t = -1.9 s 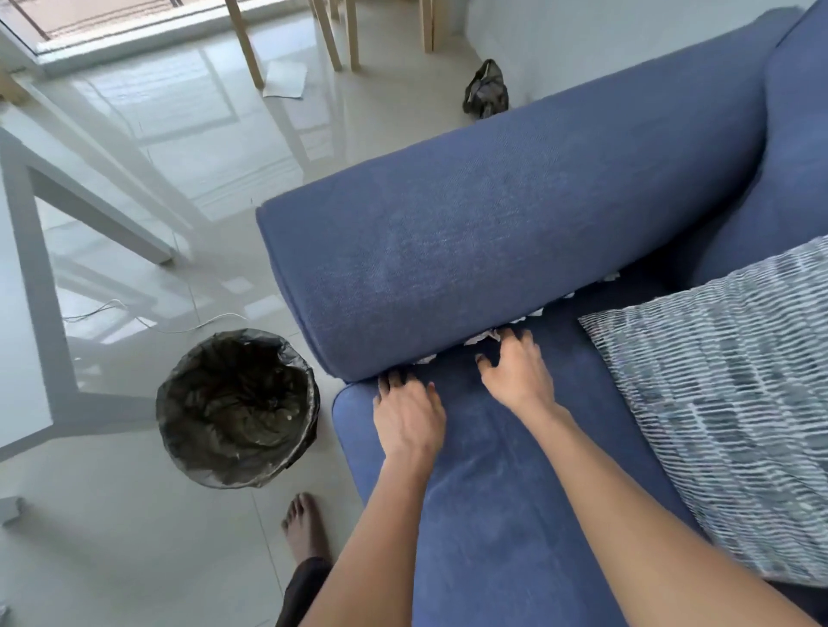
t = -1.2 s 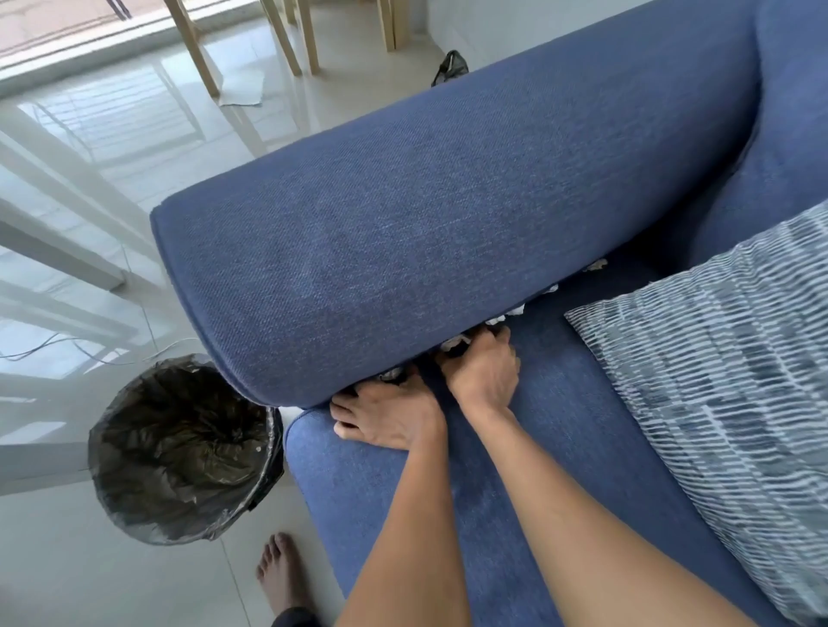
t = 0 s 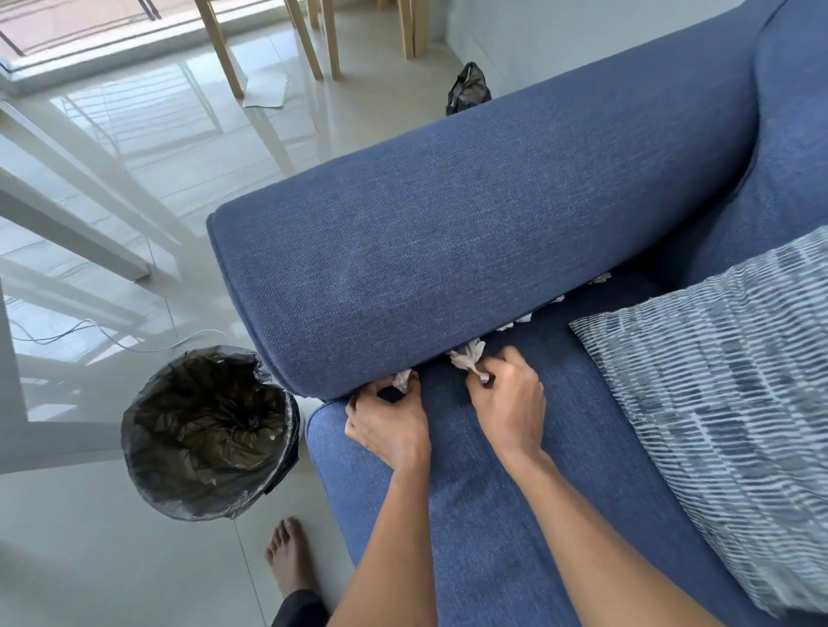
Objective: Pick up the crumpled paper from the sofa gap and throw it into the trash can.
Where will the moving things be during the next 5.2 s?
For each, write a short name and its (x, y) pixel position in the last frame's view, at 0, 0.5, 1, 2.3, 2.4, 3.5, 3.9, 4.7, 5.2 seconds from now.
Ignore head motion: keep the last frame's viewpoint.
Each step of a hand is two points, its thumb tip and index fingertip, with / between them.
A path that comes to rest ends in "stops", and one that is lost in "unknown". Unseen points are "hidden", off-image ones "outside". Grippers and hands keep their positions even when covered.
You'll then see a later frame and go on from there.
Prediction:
small crumpled paper: (402, 380) (403, 386) (345, 446) (228, 428) (237, 432) (255, 441) stops
large crumpled paper: (468, 357) (464, 360) (443, 407) (286, 406) (289, 403) (265, 426) stops
left hand: (409, 370)/(394, 382) (408, 376)/(399, 385) (334, 450)/(326, 441) (114, 456)/(111, 454) (109, 459)/(112, 456) (141, 505)/(146, 482) (331, 472)/(322, 423) (498, 345)/(487, 334) (514, 316)/(469, 332)
right hand: (473, 374)/(479, 377) (470, 360)/(478, 361) (455, 408)/(455, 402) (204, 442)/(203, 426) (209, 440)/(208, 421) (245, 486)/(282, 447) (407, 406)/(459, 372) (533, 331)/(541, 322) (557, 311)/(569, 307)

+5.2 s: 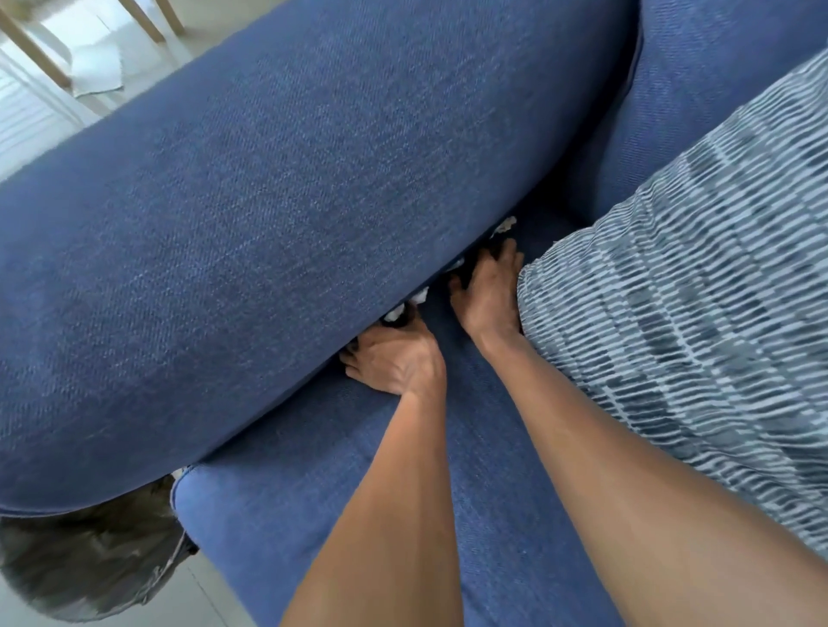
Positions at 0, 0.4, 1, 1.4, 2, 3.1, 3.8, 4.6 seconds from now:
small crumpled paper: (395, 313) (394, 315) (387, 336) (345, 385) (121, 532) (174, 490) stops
small crumpled paper: (457, 264) (457, 264) (446, 292) (424, 386) outside (15, 580) outside hidden
left hand: (405, 300)/(363, 329) (398, 302)/(377, 324) (382, 339)/(379, 344) (302, 434)/(316, 436) outside outside outside (361, 432)/(346, 403)
right hand: (458, 280)/(473, 271) (464, 273)/(473, 268) (445, 294)/(450, 282) (418, 355)/(429, 403) (102, 591)/outside (59, 553)/(64, 520) (29, 560)/(53, 534) (427, 381)/(450, 344)

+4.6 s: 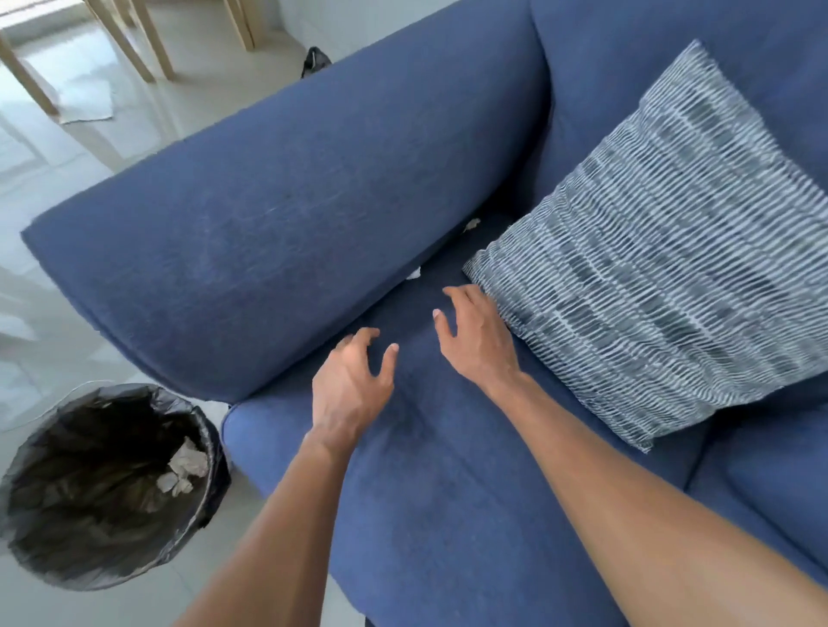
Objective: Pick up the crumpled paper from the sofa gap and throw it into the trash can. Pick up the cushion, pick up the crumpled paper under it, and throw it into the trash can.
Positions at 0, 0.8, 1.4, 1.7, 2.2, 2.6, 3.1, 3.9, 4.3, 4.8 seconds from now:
small crumpled paper: (414, 274) (414, 274) (415, 277) (421, 285) (366, 364) (199, 481) (112, 504) (159, 488) stops
small crumpled paper: (472, 225) (471, 226) (470, 227) (468, 225) (419, 284) (276, 412) (132, 497) (42, 540) hidden hidden
left hand: (394, 341)/(376, 331) (423, 262)/(401, 286) (420, 268)/(411, 278) (425, 273)/(420, 281) (353, 362)/(351, 370) (130, 521)/(127, 531) outside outside (12, 567)/(12, 555) (382, 458)/(369, 381)
right hand: (437, 308)/(448, 287) (461, 238)/(483, 222) (478, 226)/(493, 218) (471, 229)/(476, 224) (419, 286)/(427, 291) (267, 413)/(277, 414) (126, 502)/(130, 497) (60, 523)/(84, 477) (167, 472)/(193, 440) (459, 400)/(519, 348)

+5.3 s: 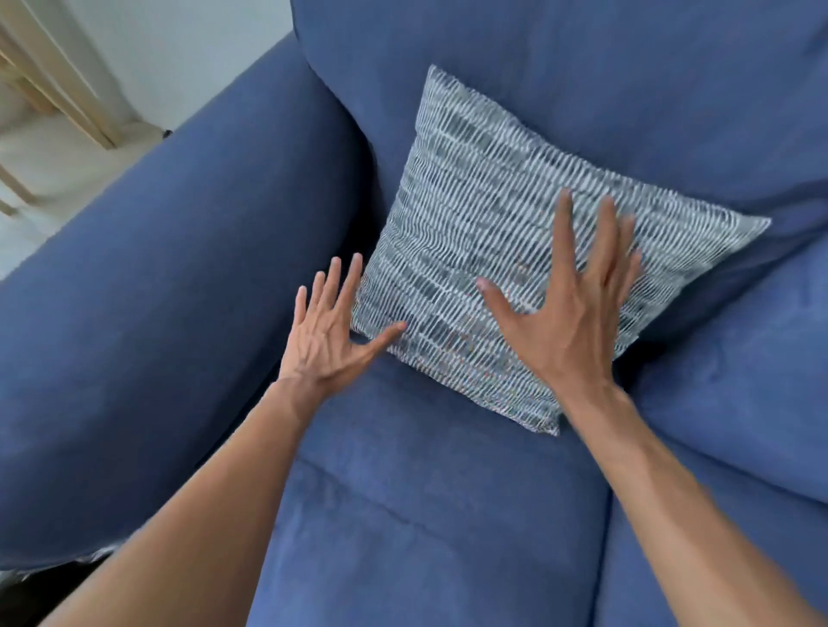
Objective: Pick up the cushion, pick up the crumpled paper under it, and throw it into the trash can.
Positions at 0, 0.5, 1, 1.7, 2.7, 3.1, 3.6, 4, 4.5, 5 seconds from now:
striped cushion: (524, 252) (494, 283) (414, 428) (408, 483) (431, 446) stops
small crumpled paper: hidden hidden (417, 245) (417, 245) (416, 254) (414, 256) (359, 284) (189, 491) outside outside
small crumpled paper: hidden hidden (546, 299) (546, 299) (548, 309) (544, 310) (473, 287) (337, 412) outside outside
left hand: (401, 322)/(353, 254) (441, 297)/(410, 269) (361, 406)/(350, 395) (358, 349)/(328, 375) (420, 257)/(414, 264) (415, 255)/(408, 258) (359, 278)/(350, 292) (182, 489)/(193, 495) outside outside
right hand: (484, 275)/(574, 200) (528, 234)/(568, 213) (452, 325)/(471, 327) (475, 331)/(476, 348) (538, 303)/(550, 310) (539, 304)/(544, 311) (474, 278)/(480, 298) (334, 385)/(358, 394) outside outside

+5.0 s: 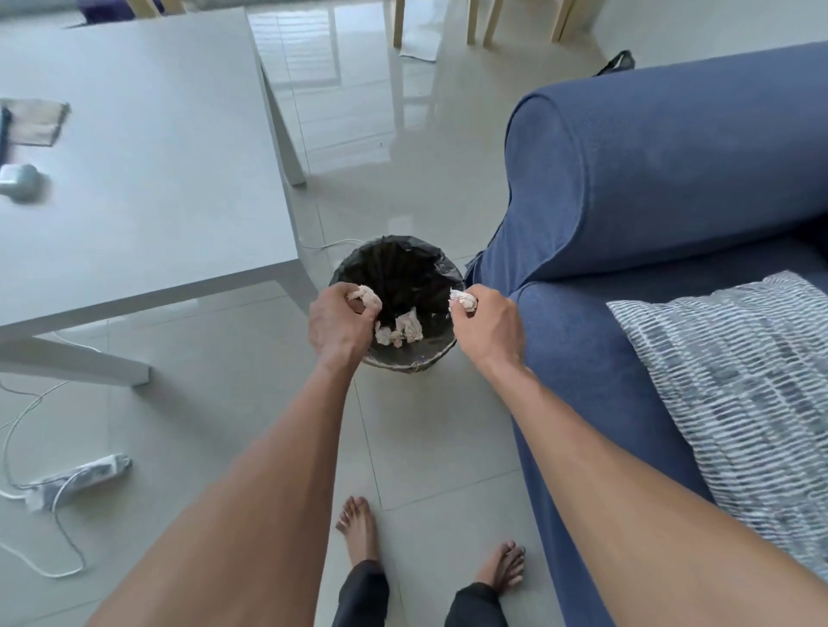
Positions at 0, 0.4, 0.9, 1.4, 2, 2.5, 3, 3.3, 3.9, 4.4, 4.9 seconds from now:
small crumpled paper: (365, 297) (380, 332) stops
small crumpled paper: (463, 300) (460, 297) (417, 278) (408, 290) (398, 304) stops
small crumpled paper: outside outside outside outside outside outside outside outside outside outside (617, 245)
small crumpled paper: outside outside outside outside outside outside outside outside outside outside (749, 270)
left hand: (378, 302)/(367, 299) (372, 314)/(348, 289) (349, 316)/(328, 293) (473, 282)/(437, 252) outside/(807, 243) outside outside outside outside outside (627, 237)/(610, 261)
right hand: (460, 298)/(463, 309) (451, 290)/(453, 289) (425, 296)/(446, 272) (572, 282)/(601, 257) outside outside outside outside outside outside (718, 245)/(744, 293)

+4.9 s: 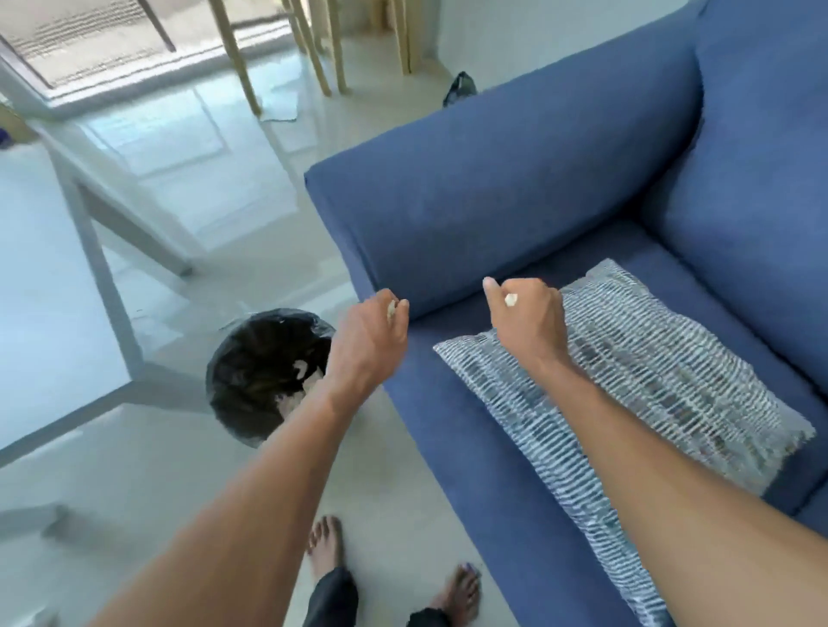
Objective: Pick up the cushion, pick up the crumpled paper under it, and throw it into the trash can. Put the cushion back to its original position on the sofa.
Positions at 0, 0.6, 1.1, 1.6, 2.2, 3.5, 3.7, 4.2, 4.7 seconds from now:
striped cushion: (627, 407) (627, 407) (627, 407) (627, 407) (627, 407) (627, 407) (588, 410) (614, 394) outside
small crumpled paper: (392, 308) (262, 361) (178, 396) (209, 380) (230, 392) hidden hidden hidden hidden
small crumpled paper: (511, 300) (293, 378) hidden hidden hidden hidden hidden hidden hidden
left hand: (400, 297)/(389, 325) (174, 372)/(193, 401) (177, 397)/(180, 403) (213, 367)/(205, 371) (214, 364)/(209, 361) (573, 357)/(549, 314) (583, 322)/(533, 301) (639, 306)/(599, 277) (754, 208)/(748, 155)
right hand: (490, 279)/(517, 320) (278, 378)/(289, 382) (264, 369)/(272, 359) (289, 374)/(293, 366) (319, 362)/(337, 352) (698, 458)/(747, 443) (715, 465)/(770, 466) (763, 394)/(800, 420) outside

